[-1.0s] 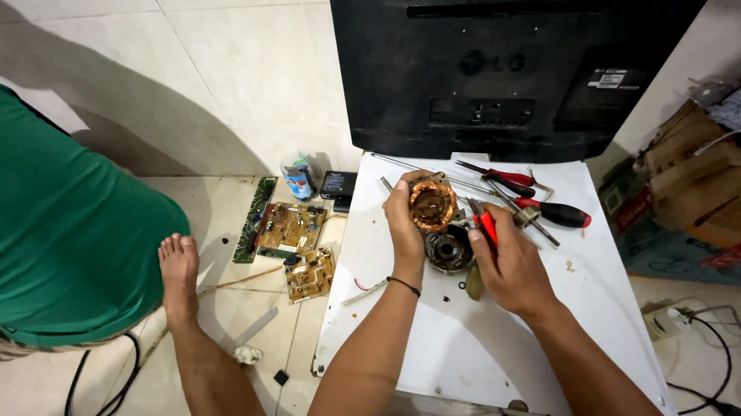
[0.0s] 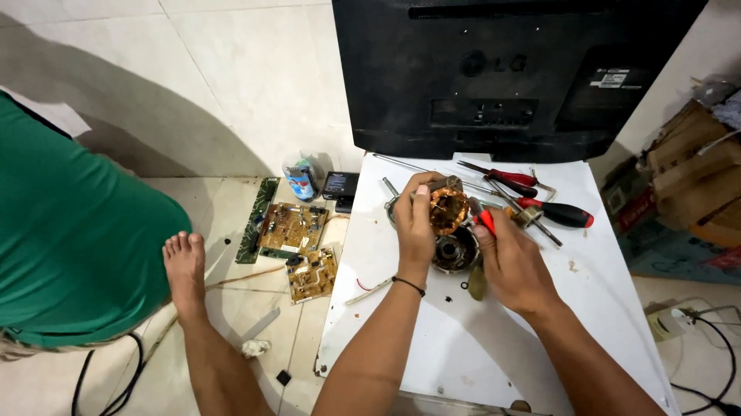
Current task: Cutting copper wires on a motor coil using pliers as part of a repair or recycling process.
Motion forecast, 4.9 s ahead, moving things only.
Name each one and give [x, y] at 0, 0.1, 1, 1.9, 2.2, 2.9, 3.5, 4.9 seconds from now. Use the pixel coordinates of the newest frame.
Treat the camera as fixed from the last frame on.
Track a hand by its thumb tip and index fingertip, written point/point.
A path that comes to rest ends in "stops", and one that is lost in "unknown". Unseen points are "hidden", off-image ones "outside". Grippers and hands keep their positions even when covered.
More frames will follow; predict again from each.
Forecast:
motor stator with copper coil: [447, 206] [447, 206] [453, 209] [431, 201] [424, 195] [424, 194] [426, 192] [454, 192]
red-handled cutting pliers: [485, 221] [486, 221] [486, 220] [512, 201] [503, 221] [518, 238] [553, 304] hidden
orange-handled paintbrush: [477, 275] [477, 275] [477, 275] [477, 275] [477, 275] [477, 275] [462, 269] [541, 200]
left hand: [423, 186]/[447, 180] [424, 188]/[448, 181] [427, 188]/[450, 181] [400, 179]/[431, 172] [394, 176]/[419, 167] [397, 175]/[419, 167] [396, 178]/[420, 165] [435, 186]/[453, 170]
right hand: [478, 229]/[479, 217] [481, 229]/[480, 218] [479, 231]/[482, 222] [514, 213]/[516, 201] [499, 234]/[508, 211] [507, 237]/[534, 225] [475, 269]/[493, 237] [502, 208]/[500, 188]

